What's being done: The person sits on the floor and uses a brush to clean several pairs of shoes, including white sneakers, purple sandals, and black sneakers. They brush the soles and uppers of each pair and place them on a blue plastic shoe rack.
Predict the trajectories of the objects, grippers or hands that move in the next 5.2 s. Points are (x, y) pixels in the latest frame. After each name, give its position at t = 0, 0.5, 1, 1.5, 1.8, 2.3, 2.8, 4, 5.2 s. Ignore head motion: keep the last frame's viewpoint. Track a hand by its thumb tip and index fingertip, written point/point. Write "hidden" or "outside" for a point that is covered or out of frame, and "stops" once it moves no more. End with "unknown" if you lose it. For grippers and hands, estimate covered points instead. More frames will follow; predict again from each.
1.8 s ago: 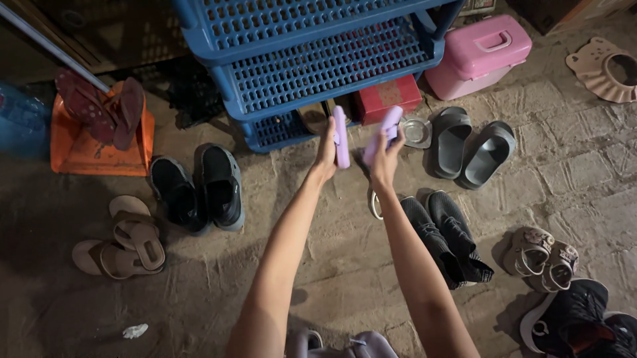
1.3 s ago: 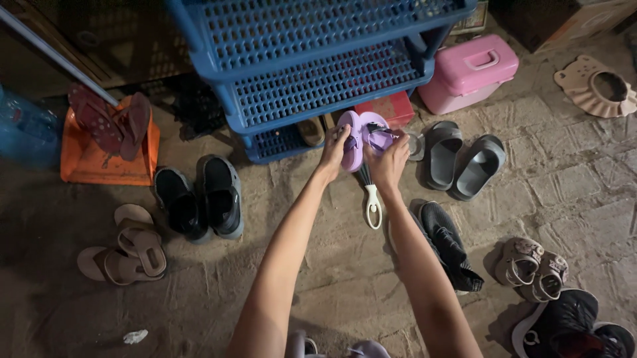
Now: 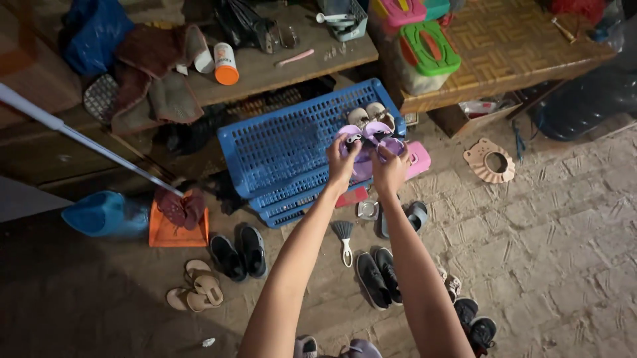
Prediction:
purple child's sandal: (353, 147) (361, 110) (353, 106) (349, 108) (352, 111) (349, 107) (309, 135) (319, 137) (316, 131)
purple child's sandal: (383, 141) (390, 97) (378, 96) (375, 100) (375, 100) (372, 99) (332, 125) (341, 130) (336, 118)
left hand: (358, 143)/(346, 136) (366, 122)/(346, 101) (356, 109)/(345, 99) (354, 111)/(339, 100) (352, 113)/(340, 102) (351, 114)/(344, 101) (307, 142)/(296, 129) (326, 145)/(308, 130) (443, 268)/(445, 263)
right hand: (372, 151)/(381, 144) (380, 103)/(386, 96) (374, 101)/(377, 91) (373, 106)/(376, 95) (374, 110)/(377, 97) (370, 103)/(374, 97) (332, 132)/(334, 123) (342, 149)/(348, 131) (460, 275)/(469, 275)

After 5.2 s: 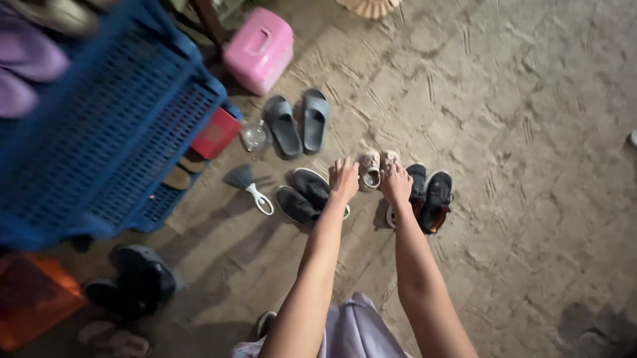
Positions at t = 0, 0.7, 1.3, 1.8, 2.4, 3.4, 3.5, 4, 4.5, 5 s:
beige child's clog with charms: (370, 169) (373, 178) (349, 169) (254, 195) (221, 220) (229, 235) (229, 236) (201, 231) (207, 227) (203, 215)
beige child's clog with charms: (390, 163) (394, 179) (375, 167) (271, 199) (244, 221) (251, 231) (249, 236) (241, 216) (246, 210) (256, 196)
left hand: (357, 176)/(356, 168) (378, 199)/(378, 195) (341, 184)/(342, 181) (251, 213)/(251, 205) (198, 233)/(208, 223) (218, 234)/(221, 226) (215, 234)/(213, 232) (193, 249)/(195, 239) (183, 238)/(192, 231) (193, 226)/(198, 218)
right hand: (380, 170)/(390, 162) (386, 193)/(389, 188) (381, 174)/(378, 175) (276, 216)/(275, 201) (256, 212)/(239, 215) (250, 223)/(257, 219) (246, 229)/(254, 218) (261, 220)/(252, 214) (267, 215)/(263, 215) (264, 210)/(264, 208)

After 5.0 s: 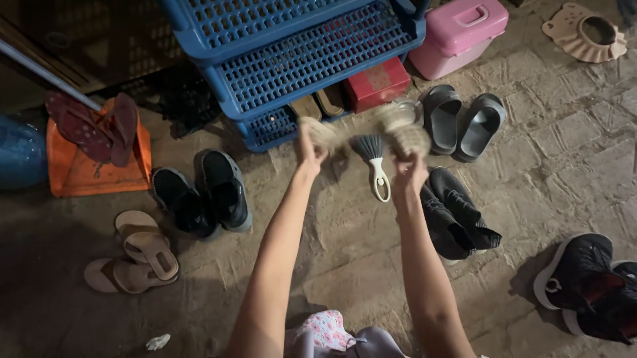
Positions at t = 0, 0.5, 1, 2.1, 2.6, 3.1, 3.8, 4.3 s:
beige child's clog with charms: (320, 134) (326, 129) (328, 126) (355, 132) (363, 132) (351, 133) (357, 115) (358, 106)
beige child's clog with charms: (403, 132) (408, 142) (408, 134) (386, 125) (389, 122) (386, 124) (394, 117) (393, 111)
left hand: (319, 128)/(318, 131) (315, 123)/(327, 124) (311, 121)/(320, 123) (342, 131)/(350, 125) (348, 131)/(357, 132) (343, 133)/(346, 136) (376, 136)/(363, 122) (372, 136)/(368, 118)
right hand: (406, 150)/(398, 154) (408, 152)/(408, 153) (405, 153)/(406, 155) (394, 144)/(405, 119) (402, 132)/(390, 140) (384, 144)/(389, 139) (384, 142)/(389, 137) (382, 135)/(387, 130)

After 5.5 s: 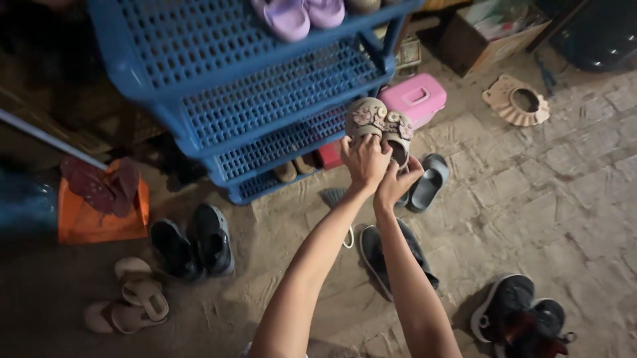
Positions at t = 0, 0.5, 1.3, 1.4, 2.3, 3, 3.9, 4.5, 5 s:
beige child's clog with charms: (366, 122) (391, 4) (196, 12) (196, 15) (211, 24) (211, 24) hidden hidden hidden
beige child's clog with charms: (397, 136) (439, 29) (254, 19) (256, 23) (259, 11) (259, 11) hidden hidden hidden
black knit sneaker with white sole: (376, 259) (376, 259) (376, 259) (376, 259) (376, 259) (376, 259) (383, 255) (380, 262) (320, 262)
black knit sneaker with white sole: (417, 253) (417, 253) (417, 253) (417, 253) (417, 253) (417, 253) (403, 244) (404, 248) (357, 261)
left hand: (384, 139)/(378, 143) (433, 27)/(418, 37) (238, 14)/(229, 33) (239, 14)/(229, 30) (268, 72)/(247, 39) (377, 173)/(382, 169) (385, 267)/(383, 258) (386, 269)/(383, 271) (316, 262)/(313, 260)
right hand: (395, 159)/(411, 156) (446, 70)/(467, 60) (272, 46)/(289, 35) (273, 45)/(289, 36) (288, 63)/(291, 28) (462, 177)/(464, 179) (412, 264)/(420, 253) (411, 257)/(413, 260) (367, 268)/(368, 267)

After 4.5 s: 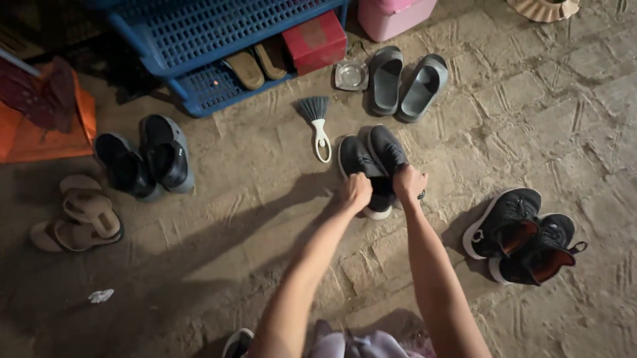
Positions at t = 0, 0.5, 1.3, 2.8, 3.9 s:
black knit sneaker with white sole: (360, 173) (289, 167) (279, 162) (302, 166) (290, 141)
black knit sneaker with white sole: (391, 160) (330, 165) (315, 174) (332, 172) (375, 125)
left hand: (367, 179)/(364, 184) (280, 167)/(277, 165) (276, 174)/(277, 175) (282, 155)/(289, 162) (256, 131)/(262, 139)
right hand: (399, 169)/(401, 173) (342, 171)/(343, 171) (314, 198)/(334, 163) (320, 176)/(335, 165) (375, 140)/(380, 129)

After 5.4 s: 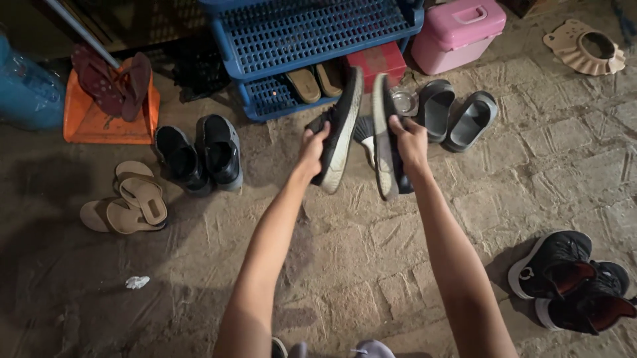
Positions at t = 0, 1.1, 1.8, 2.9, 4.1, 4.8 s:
black knit sneaker with white sole: (338, 131) (320, 166) (312, 165) (318, 166) outside outside
black knit sneaker with white sole: (388, 136) (367, 169) (350, 164) (347, 160) outside outside
left hand: (329, 119)/(333, 121) (330, 153)/(322, 158) (323, 193)/(325, 184) (331, 175)/(333, 174) outside outside
right hand: (389, 114)/(383, 119) (366, 162)/(376, 158) (347, 186)/(350, 181) (327, 180)/(343, 175) (363, 18)/(370, 20) outside

